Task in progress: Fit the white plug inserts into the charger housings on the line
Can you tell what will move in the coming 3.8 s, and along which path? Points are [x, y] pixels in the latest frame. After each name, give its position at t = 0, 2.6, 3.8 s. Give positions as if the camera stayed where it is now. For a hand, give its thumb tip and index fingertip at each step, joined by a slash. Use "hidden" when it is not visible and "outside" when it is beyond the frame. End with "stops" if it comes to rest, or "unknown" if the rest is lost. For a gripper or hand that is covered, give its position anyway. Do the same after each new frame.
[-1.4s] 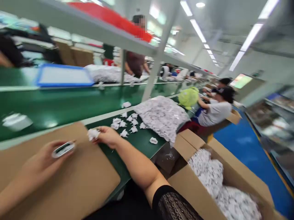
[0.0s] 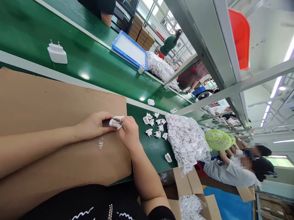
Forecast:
white charger housing: [113, 123] [96, 68] [96, 68]
white plug insert: [118, 125] [95, 61] [95, 61]
white charger housing: [151, 102] hidden [115, 124]
white plug insert: hidden [134, 111] [124, 122]
right hand: [119, 124]/[114, 123] [134, 113]/[136, 110] [124, 122]/[125, 117]

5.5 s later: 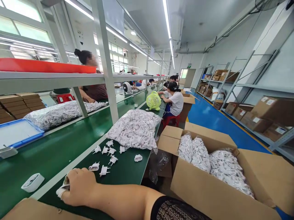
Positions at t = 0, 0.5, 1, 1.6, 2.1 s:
white charger housing: [33, 182] hidden hidden outside outside
white plug insert: [62, 191] [63, 197] [45, 217] outside outside
right hand: [65, 191]/[66, 184] [60, 198]/[61, 190] outside/[46, 214] outside/[47, 210] outside

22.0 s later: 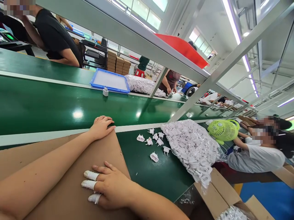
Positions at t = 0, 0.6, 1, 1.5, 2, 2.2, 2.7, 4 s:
left hand: [114, 126]/[114, 123] [114, 125]/[113, 115] [115, 126]/[115, 116] [115, 125]/[119, 114] [115, 126]/[120, 114] [115, 125]/[120, 115] [115, 126]/[117, 119] [114, 125]/[112, 125]

